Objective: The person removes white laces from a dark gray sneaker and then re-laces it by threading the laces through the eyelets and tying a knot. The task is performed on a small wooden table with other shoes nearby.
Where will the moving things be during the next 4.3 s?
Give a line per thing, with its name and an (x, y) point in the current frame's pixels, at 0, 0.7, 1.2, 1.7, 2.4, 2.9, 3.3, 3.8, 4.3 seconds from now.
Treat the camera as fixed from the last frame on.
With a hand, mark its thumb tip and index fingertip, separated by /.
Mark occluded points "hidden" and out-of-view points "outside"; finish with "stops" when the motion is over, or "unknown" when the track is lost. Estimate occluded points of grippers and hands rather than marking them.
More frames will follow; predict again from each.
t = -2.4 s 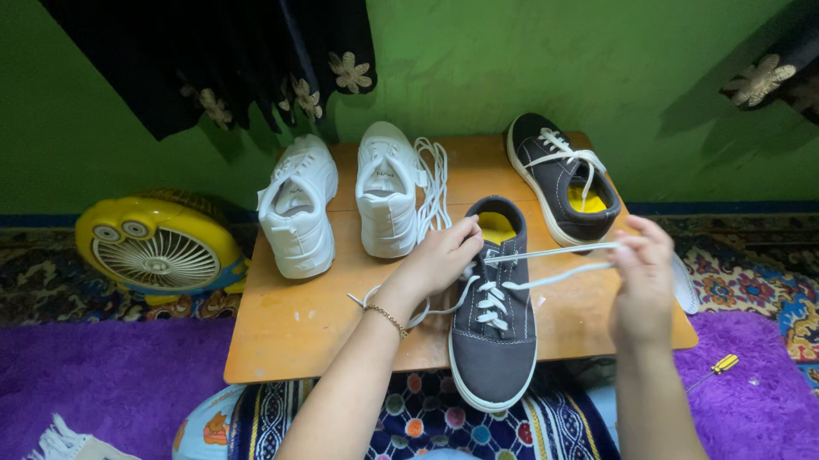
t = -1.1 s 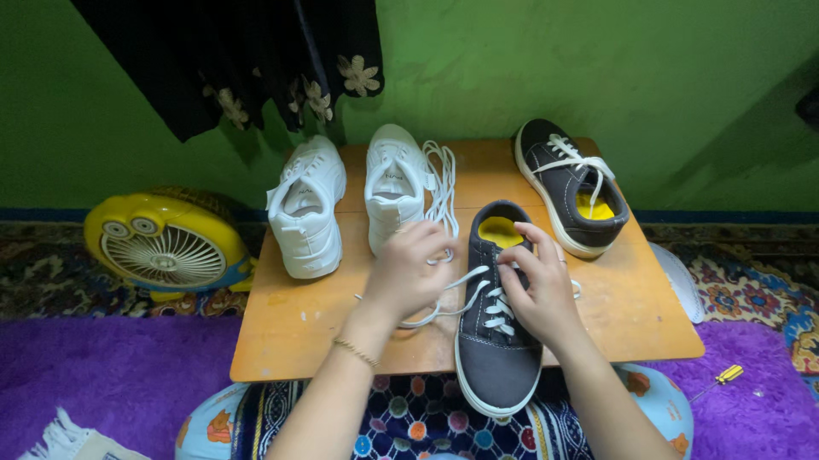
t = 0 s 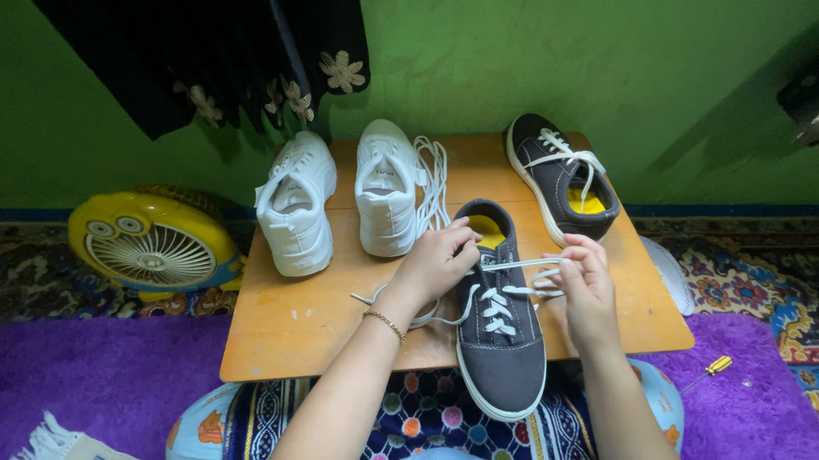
dark gray sneaker with yellow insole: (496, 309) (495, 306) (501, 307) (493, 288) (491, 284) (494, 282) (495, 282) (486, 281) (500, 279)
white shoelace of the gray sneaker: (495, 303) (492, 302) (501, 307) (493, 285) (483, 278) (492, 279) (487, 280) (476, 273) (492, 275)
left hand: (473, 244)/(476, 242) (466, 242)/(472, 243) (495, 279)/(489, 242) (489, 275)/(498, 261) (463, 262)/(469, 259) (487, 266)/(500, 254) (493, 257)/(496, 254) (443, 232)/(450, 234) (493, 261)/(498, 256)
right hand: (566, 262)/(556, 260) (610, 259)/(606, 253) (569, 257)/(572, 233) (527, 246)/(526, 247) (538, 247)/(528, 245) (538, 241)/(529, 229) (545, 235)/(535, 228) (547, 238)/(539, 236) (548, 237)/(542, 236)

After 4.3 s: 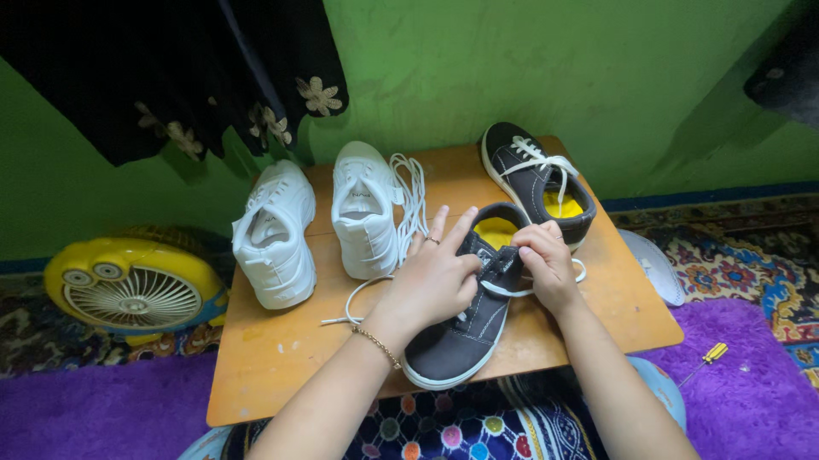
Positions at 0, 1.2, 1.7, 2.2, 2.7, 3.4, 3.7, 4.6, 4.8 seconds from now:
white shoelace of the gray sneaker: (468, 294) (458, 291) (461, 293) (454, 289) (452, 288) (464, 290) (458, 292) (449, 294) (450, 297)
left hand: (468, 280)/(472, 274) (438, 269)/(452, 252) (463, 270)/(461, 266) (401, 228)/(402, 229) (348, 230)/(357, 229) (453, 279)/(460, 258) (450, 276)/(448, 274) (370, 264)/(362, 241) (427, 294)/(430, 286)

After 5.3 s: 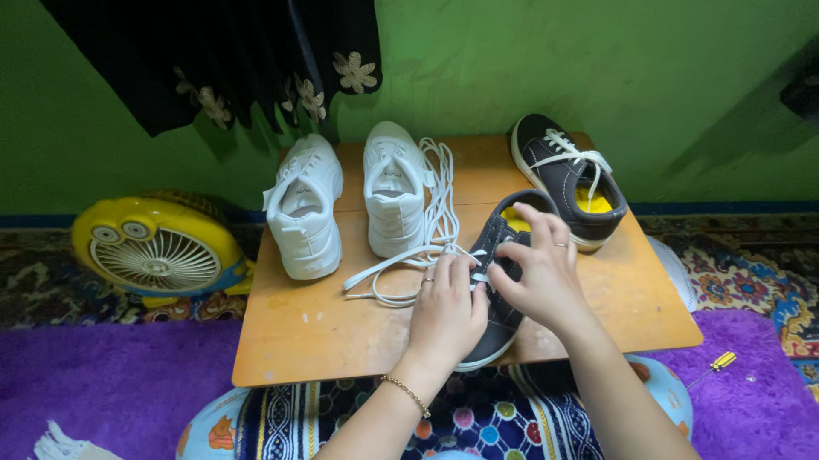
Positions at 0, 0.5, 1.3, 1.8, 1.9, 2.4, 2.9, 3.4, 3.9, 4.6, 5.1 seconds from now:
right hand: (493, 272)/(500, 259) (497, 283)/(499, 276) (493, 270)/(498, 256) (494, 260)/(495, 251) (490, 266)/(496, 257) (491, 263)/(494, 258) (566, 310)/(568, 314) (499, 274)/(505, 255) (511, 267)/(513, 261) (586, 286)/(588, 280) (498, 266)/(504, 255)

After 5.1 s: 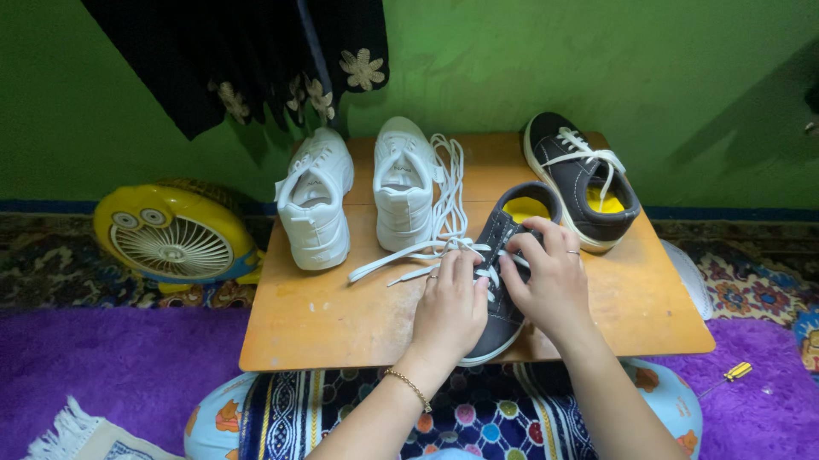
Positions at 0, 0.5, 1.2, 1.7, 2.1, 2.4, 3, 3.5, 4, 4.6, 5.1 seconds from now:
left hand: (487, 283)/(478, 261) (468, 225)/(464, 229) (474, 264)/(443, 213) (496, 282)/(466, 233) (509, 303)/(467, 236) (509, 303)/(468, 237) (510, 302)/(469, 235) (510, 303)/(467, 235) (510, 303)/(466, 235) (509, 300)/(465, 236) (497, 280)/(465, 232)
right hand: (505, 262)/(511, 251) (507, 260)/(511, 254) (541, 284)/(541, 289) (595, 289)/(593, 287) (528, 274)/(536, 257) (505, 260)/(510, 252) (547, 285)/(551, 282) (606, 282)/(612, 278) (613, 273)/(619, 272) (652, 267)/(657, 275) (584, 251)/(581, 240)

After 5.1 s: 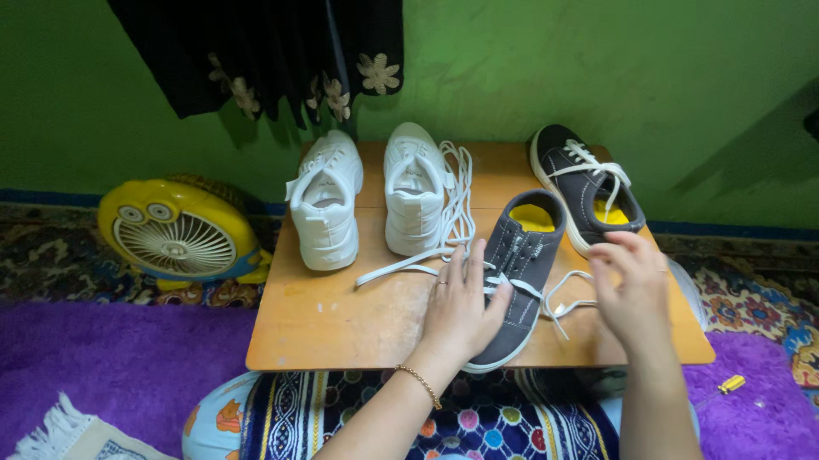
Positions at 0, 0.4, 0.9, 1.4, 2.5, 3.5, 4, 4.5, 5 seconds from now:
white shoelace of the gray sneaker: (507, 282) (496, 277) (492, 277) (502, 279) (504, 279) (504, 277) (519, 281) (503, 278) (524, 283)
right hand: (593, 260)/(591, 249) (505, 282)/(508, 265) (500, 280)/(502, 267) (521, 296)/(523, 292) (534, 292)/(537, 289) (517, 274)/(525, 270) (573, 285)/(579, 281) (509, 271)/(514, 264) (590, 264)/(597, 261)

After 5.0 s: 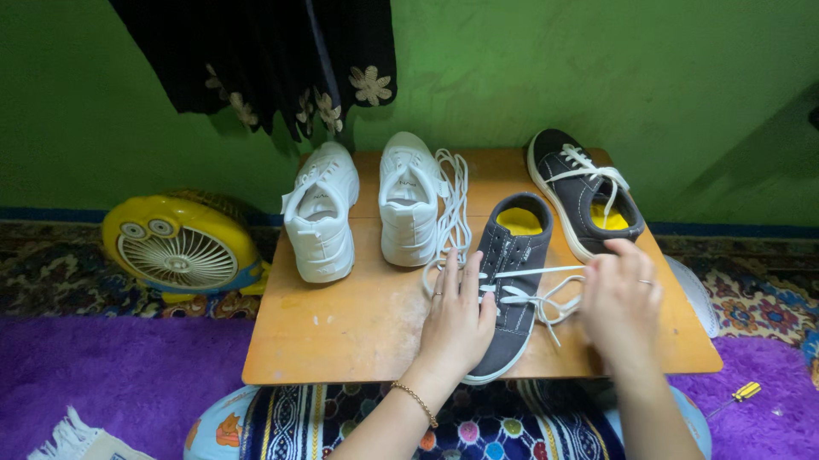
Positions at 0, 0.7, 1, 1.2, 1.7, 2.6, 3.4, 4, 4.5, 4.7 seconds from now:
white shoelace of the gray sneaker: (522, 293) (508, 288) (505, 289) (511, 290) (531, 292) (541, 293) (553, 294) (560, 305) stops
left hand: (490, 299)/(475, 253) (489, 298)/(471, 252) (489, 298)/(469, 252) (490, 297)/(467, 251) (491, 297)/(468, 251) (491, 298)/(471, 251) (492, 296)/(499, 264) (500, 283)/(501, 265) (494, 279)/(490, 267) (496, 283)/(507, 271)
right hand: (588, 272)/(595, 268) (514, 282)/(520, 270) (513, 277)/(517, 270) (536, 270)/(540, 265) (600, 264)/(606, 260) (637, 269)/(645, 274) (603, 278)/(610, 273) (530, 281)/(524, 266) (545, 243)/(540, 230) (555, 244)/(552, 236)

